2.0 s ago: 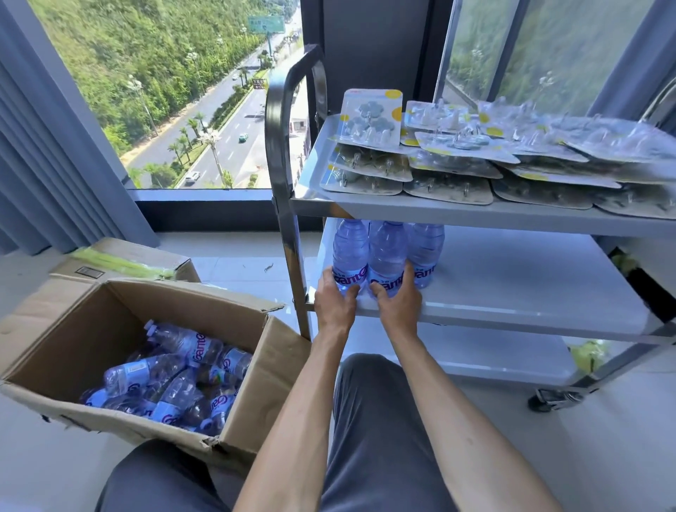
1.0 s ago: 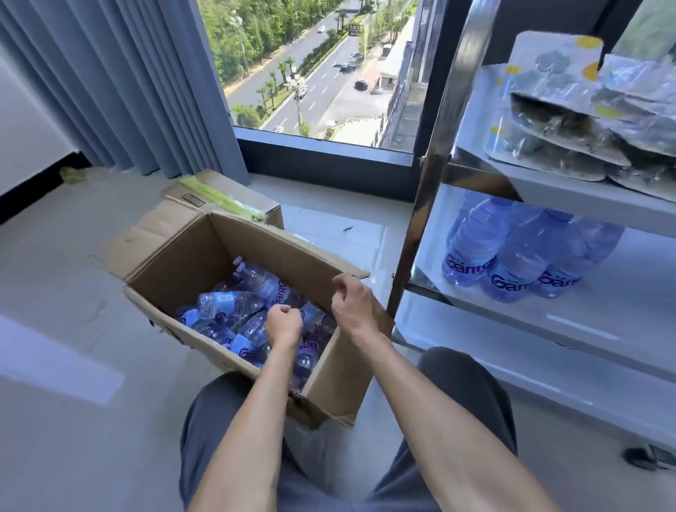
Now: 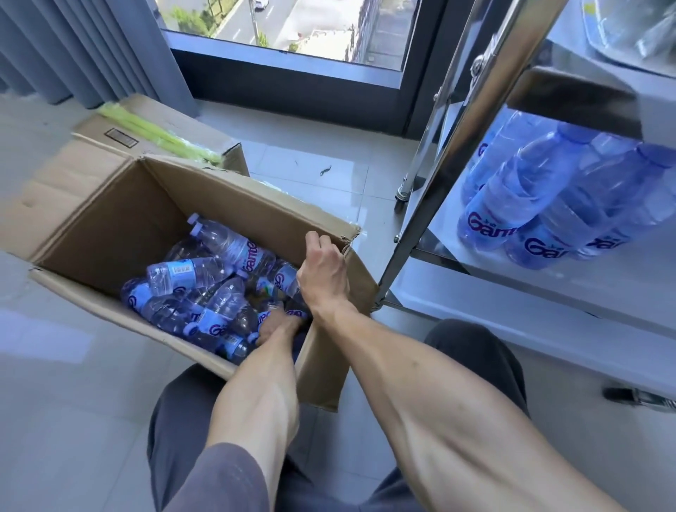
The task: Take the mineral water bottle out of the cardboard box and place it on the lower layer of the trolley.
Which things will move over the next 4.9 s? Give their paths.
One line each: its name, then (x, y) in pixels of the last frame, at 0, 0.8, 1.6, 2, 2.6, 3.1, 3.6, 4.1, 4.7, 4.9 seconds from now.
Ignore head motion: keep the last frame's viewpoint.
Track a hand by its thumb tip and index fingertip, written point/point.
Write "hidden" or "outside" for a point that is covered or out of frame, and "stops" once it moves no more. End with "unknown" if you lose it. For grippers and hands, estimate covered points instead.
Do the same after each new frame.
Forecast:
water bottle with flower label: (285, 315) (260, 280) (459, 385) (636, 478) (580, 453) (560, 415) (541, 358) (607, 309) (659, 241) (617, 244)
left hand: (305, 314)/(284, 315) (255, 280)/(253, 288) unknown
right hand: (317, 264)/(309, 249) (324, 243)/(328, 236) unknown

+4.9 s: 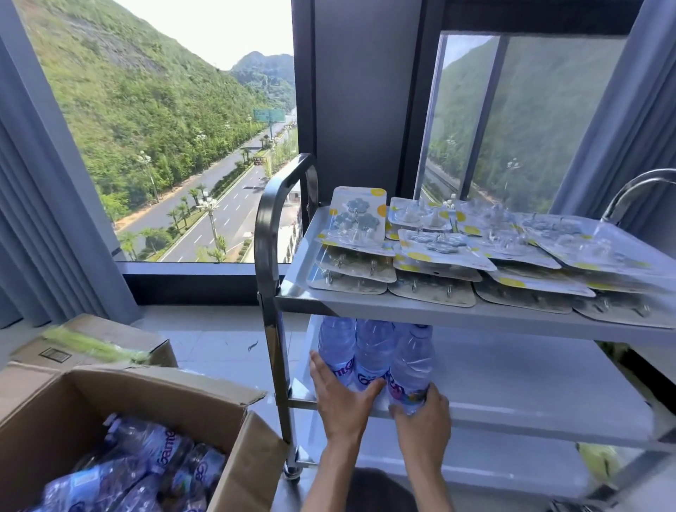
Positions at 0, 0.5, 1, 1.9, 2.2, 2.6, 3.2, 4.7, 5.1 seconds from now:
water bottle with flower label: (411, 367) (411, 362) (412, 357) (410, 350) stops
water bottle with blue cap: (137, 496) (137, 496) (137, 496) (137, 496) (137, 496) (137, 496) outside (171, 455) (260, 423)
left hand: (385, 378)/(315, 349) (385, 376)/(316, 345) (384, 376)/(318, 346) (314, 393)/(303, 380) (190, 439)/(190, 434) (164, 491)/(163, 497) (157, 489)/(127, 490) (155, 445)/(173, 445) (235, 440)/(274, 435)
right hand: (390, 407)/(418, 387) (389, 392)/(416, 370) (403, 396)/(414, 373) (414, 398)/(414, 391) (280, 413)/(276, 407) (197, 450)/(190, 446) (199, 445)/(197, 435) (194, 392)/(192, 412) (245, 364)/(251, 380)

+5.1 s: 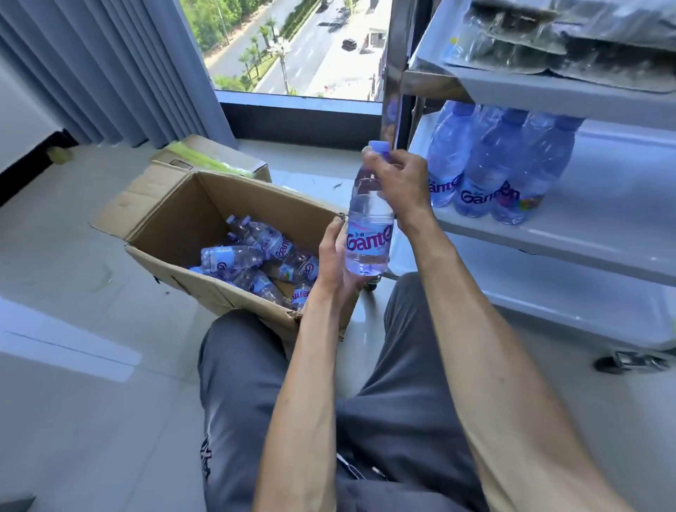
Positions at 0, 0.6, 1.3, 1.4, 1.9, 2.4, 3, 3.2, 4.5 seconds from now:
water bottle with blue cap: (371, 211) (503, 224) (598, 177) (596, 177) (604, 178) (604, 178) (584, 178) (576, 170) (582, 156)
left hand: (349, 220)/(379, 228) (473, 229)/(504, 252) (464, 181)/(430, 161) (461, 186)/(424, 167) (464, 195)/(420, 170) (466, 197)/(424, 172) stops
right hand: (365, 150)/(367, 170) (486, 236)/(494, 215) (566, 178)/(612, 169) (564, 176)/(615, 170) (511, 182)/(558, 180) (520, 186)/(557, 178) (553, 207)/(590, 200) (551, 195)/(577, 184) (524, 180)/(550, 175)

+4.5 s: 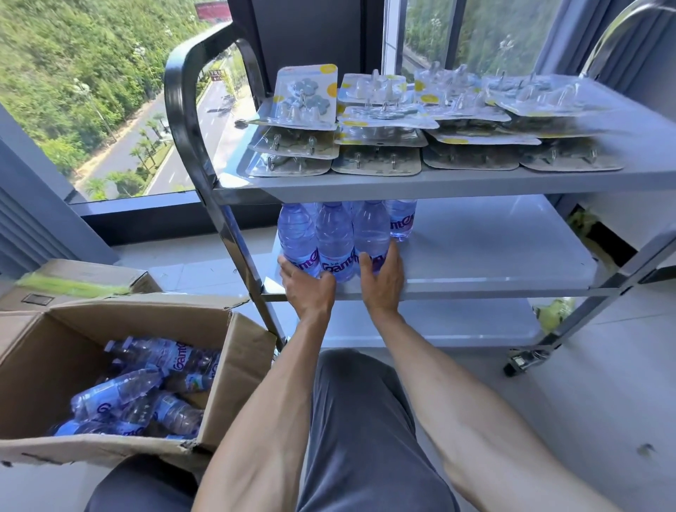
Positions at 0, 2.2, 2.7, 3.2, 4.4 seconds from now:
water bottle with blue cap: hidden hidden hidden (182, 387) (197, 372)

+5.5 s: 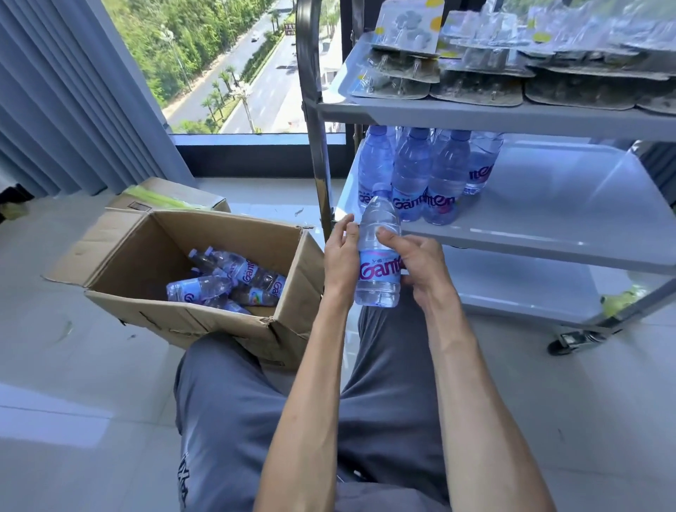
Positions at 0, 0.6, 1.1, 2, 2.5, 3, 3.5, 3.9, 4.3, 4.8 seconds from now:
water bottle with blue cap: (379, 251) (458, 214) (491, 171) (484, 170) (480, 175) (484, 166) stops
water bottle with blue cap: (199, 289) (199, 289) (199, 289) (199, 289) (199, 289) (199, 289) (199, 289) (190, 289) (195, 293) (238, 285)
left hand: (353, 223)/(366, 226) (401, 209)/(380, 199) (384, 181)/(348, 181) (386, 186)/(356, 179) (389, 190)/(355, 179) (276, 241)/(278, 234) (245, 276)/(239, 278) (226, 276)/(215, 271) (212, 278)/(203, 272) (241, 286)/(222, 286)
right hand: (375, 232)/(381, 248) (442, 207)/(460, 218) (472, 180)/(497, 171) (478, 181)/(510, 156) (464, 201)/(478, 191) (359, 240)/(354, 229) (272, 265)/(269, 265) (272, 264)/(269, 262) (271, 264)/(267, 263) (266, 260)/(265, 260)

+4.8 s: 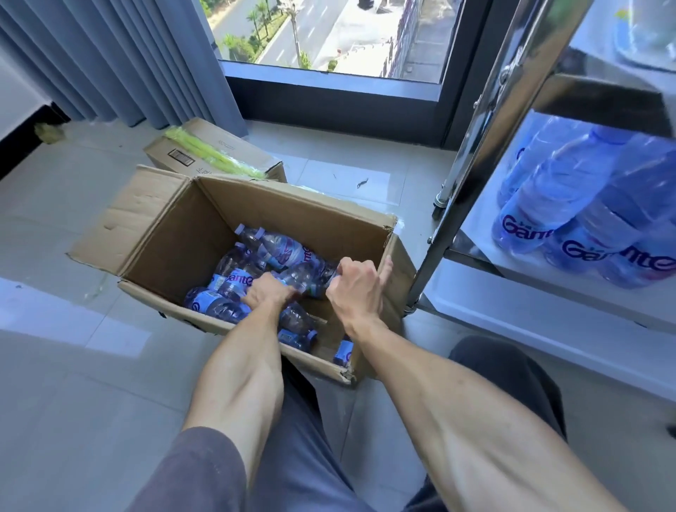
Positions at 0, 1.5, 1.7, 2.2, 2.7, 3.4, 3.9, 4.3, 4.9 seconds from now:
water bottle with blue cap: (290, 282) (524, 418) (548, 413) (623, 361) outside outside outside outside hidden
left hand: (298, 292)/(274, 286) (456, 404)/(505, 423) (466, 389)/(520, 405) (520, 354)/(558, 358) (622, 252)/(526, 220) (653, 251)/(517, 206) (505, 261)/(496, 241) (301, 297)/(302, 289) (293, 260)/(277, 265)
right hand: (341, 278)/(339, 276) (585, 356)/(561, 360) (632, 384)/(591, 369) (656, 362)/(650, 311) outside outside (626, 319)/(639, 302) (374, 282)/(360, 269) (356, 286)/(353, 281)

